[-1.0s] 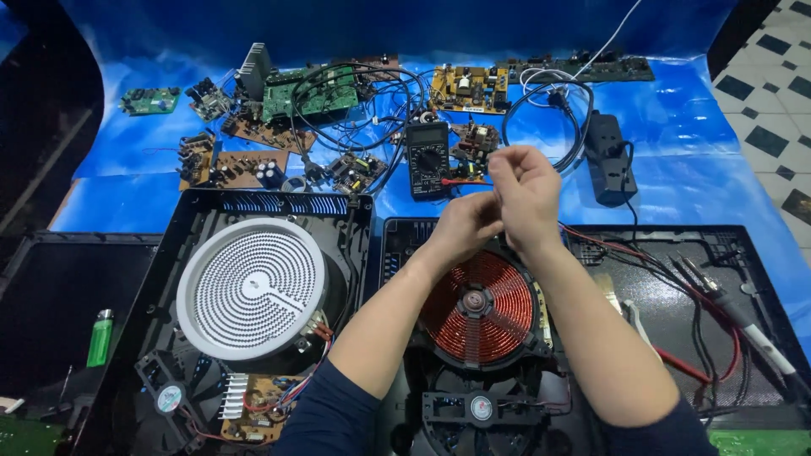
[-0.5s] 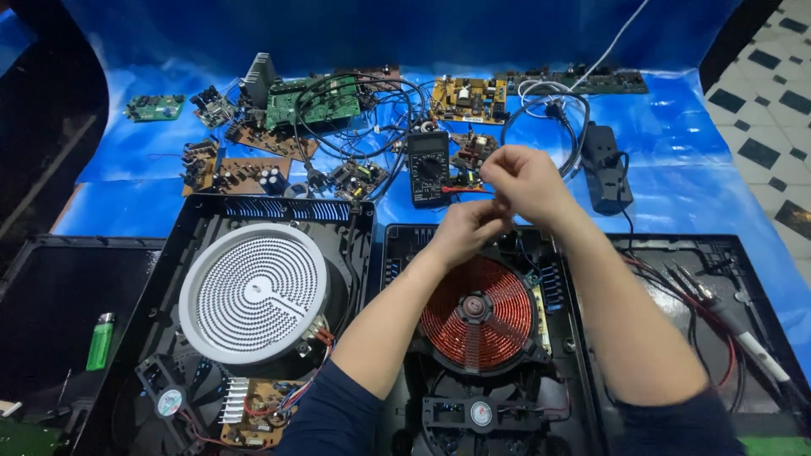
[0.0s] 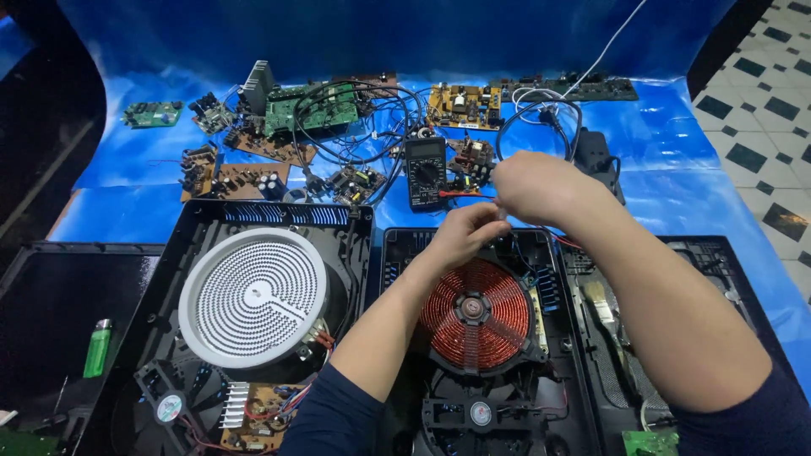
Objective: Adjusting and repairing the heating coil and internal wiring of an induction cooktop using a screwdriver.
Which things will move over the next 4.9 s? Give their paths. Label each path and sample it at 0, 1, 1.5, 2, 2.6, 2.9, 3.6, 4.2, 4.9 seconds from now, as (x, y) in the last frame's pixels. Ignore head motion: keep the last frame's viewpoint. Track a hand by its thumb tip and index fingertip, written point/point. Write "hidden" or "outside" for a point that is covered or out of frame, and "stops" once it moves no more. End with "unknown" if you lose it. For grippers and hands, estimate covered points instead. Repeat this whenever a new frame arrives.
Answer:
clear-handled screwdriver: (502, 212) (506, 212) (509, 220) (512, 229) hidden hidden (505, 227) stops
left hand: (509, 227)/(503, 222) (507, 227)/(505, 205) (516, 236)/(508, 221) (512, 237)/(517, 226) (513, 238)/(507, 227) (510, 235)/(512, 224) (510, 237)/(510, 222) (502, 245)/(501, 234) (492, 247)/(499, 238)
right hand: (506, 198)/(520, 207) (510, 208)/(511, 208) (503, 214)/(511, 209) (515, 222)/(513, 217) (505, 224)/(512, 221) (499, 223)/(498, 209) (510, 222)/(510, 219) (509, 219)/(512, 214) (514, 220)/(506, 217)

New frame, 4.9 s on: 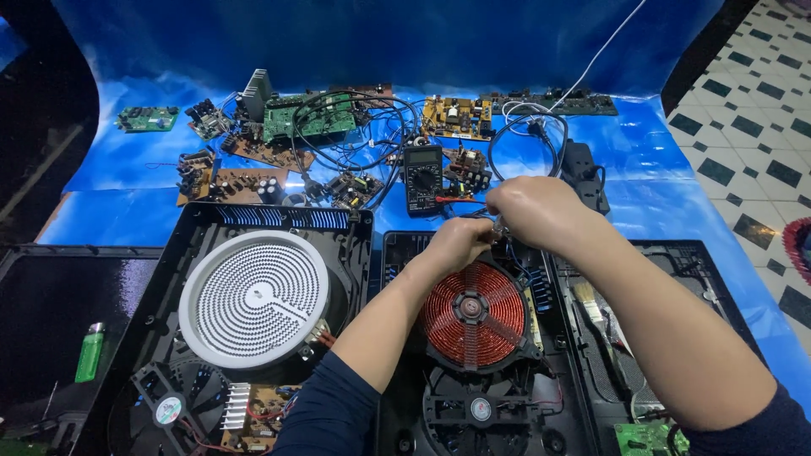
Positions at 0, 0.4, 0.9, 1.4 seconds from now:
clear-handled screwdriver: (498, 227) (527, 231) (688, 339) (688, 366)
left hand: (487, 249)/(494, 239) (474, 226)/(488, 205) (386, 223)/(408, 216) (390, 231)/(408, 222)
right hand: (510, 219)/(502, 217) (543, 231)/(535, 225) (724, 345)/(719, 322) (736, 399)/(727, 373)

